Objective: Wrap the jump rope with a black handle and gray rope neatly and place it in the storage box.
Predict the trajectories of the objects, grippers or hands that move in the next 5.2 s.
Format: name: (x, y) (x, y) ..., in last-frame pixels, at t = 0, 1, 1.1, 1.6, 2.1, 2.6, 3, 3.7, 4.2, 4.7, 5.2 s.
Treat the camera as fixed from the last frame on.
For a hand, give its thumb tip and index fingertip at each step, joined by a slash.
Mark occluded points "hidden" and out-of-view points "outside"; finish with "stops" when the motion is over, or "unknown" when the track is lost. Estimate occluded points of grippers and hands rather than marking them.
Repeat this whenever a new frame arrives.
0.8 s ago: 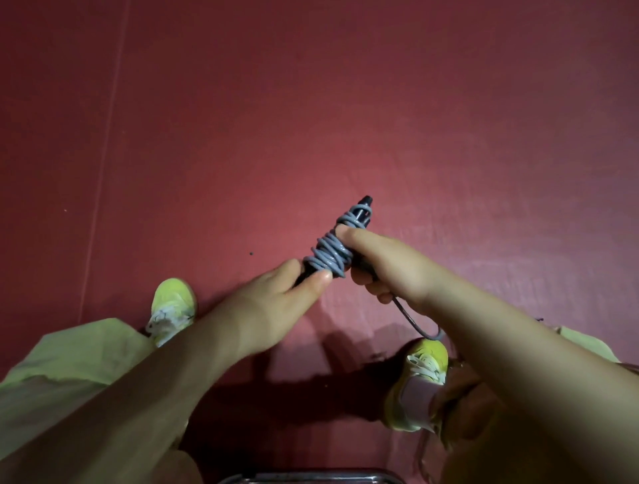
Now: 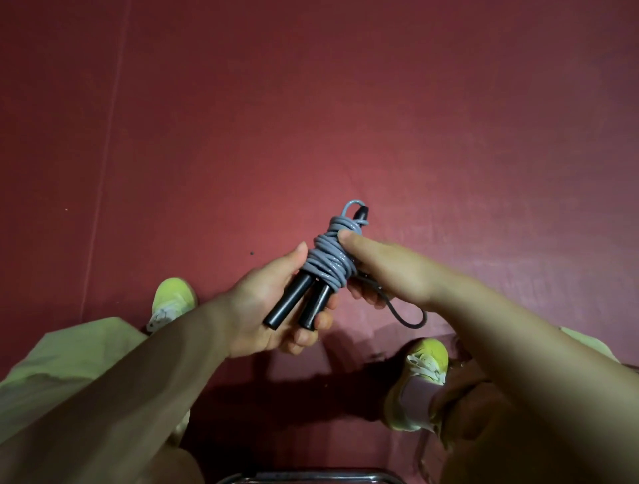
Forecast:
gray jump rope with black handles: (326, 264) (310, 270) (304, 266) (307, 270) (296, 281) (299, 280) (303, 288) (298, 305) (303, 321) (306, 311) (356, 237)
left hand: (311, 240)/(336, 306) (312, 244)/(334, 251) (308, 240)/(330, 255) (316, 249)/(332, 255) (330, 273)/(324, 254) (313, 242)/(328, 263) (319, 248)/(331, 276) (322, 266)/(328, 296) (334, 290)/(338, 304) (338, 277)/(340, 304) (356, 214)/(376, 217)
right hand: (335, 226)/(347, 280) (332, 264)/(336, 277) (345, 276)/(341, 265) (383, 223)/(369, 219) (351, 232)/(353, 235) (344, 228)/(349, 227) (340, 243)/(339, 242) (331, 263)/(342, 256) (352, 283)/(364, 279) (343, 239)/(359, 249) (427, 194)/(407, 214)

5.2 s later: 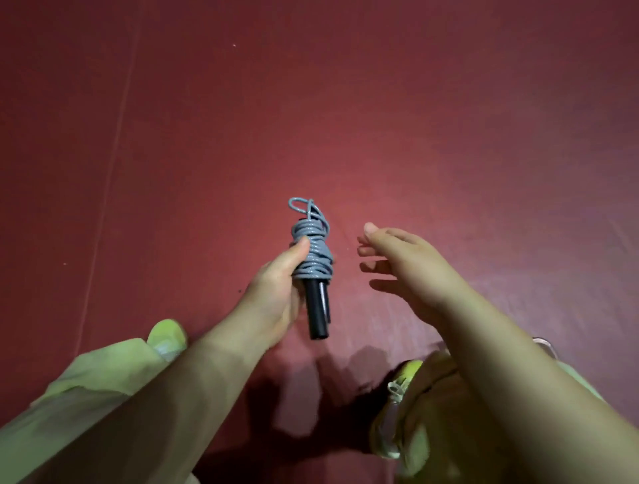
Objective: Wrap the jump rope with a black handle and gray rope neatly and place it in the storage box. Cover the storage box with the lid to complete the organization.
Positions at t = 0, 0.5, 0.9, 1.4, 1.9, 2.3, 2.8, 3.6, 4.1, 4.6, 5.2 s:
gray jump rope with black handles: (313, 263) (509, 271) (559, 373) (533, 388) stops
translucent storage box lid with black handle: hidden (465, 450) (465, 450) (465, 450) (465, 450) (517, 418) (517, 407) (523, 417) (521, 416) (523, 416) (536, 412)
left hand: (310, 245)/(327, 246) (518, 250)/(502, 257) (527, 323)/(516, 338) (508, 369)/(515, 377) (501, 357)/(504, 376) (504, 362)/(500, 359) (513, 336)/(512, 342) (529, 345)/(521, 343) (523, 352)/(497, 334) (517, 350)/(499, 338) (519, 365)/(503, 336)
right hand: (361, 225)/(353, 241) (528, 271)/(492, 279) (564, 369)/(538, 379) (532, 399)/(522, 406) (484, 410)/(499, 424) (557, 363)/(541, 378) (594, 445)/(590, 451) (605, 473)/(616, 475) (589, 469)/(568, 475) (589, 472)/(584, 483) (564, 438)/(585, 464)

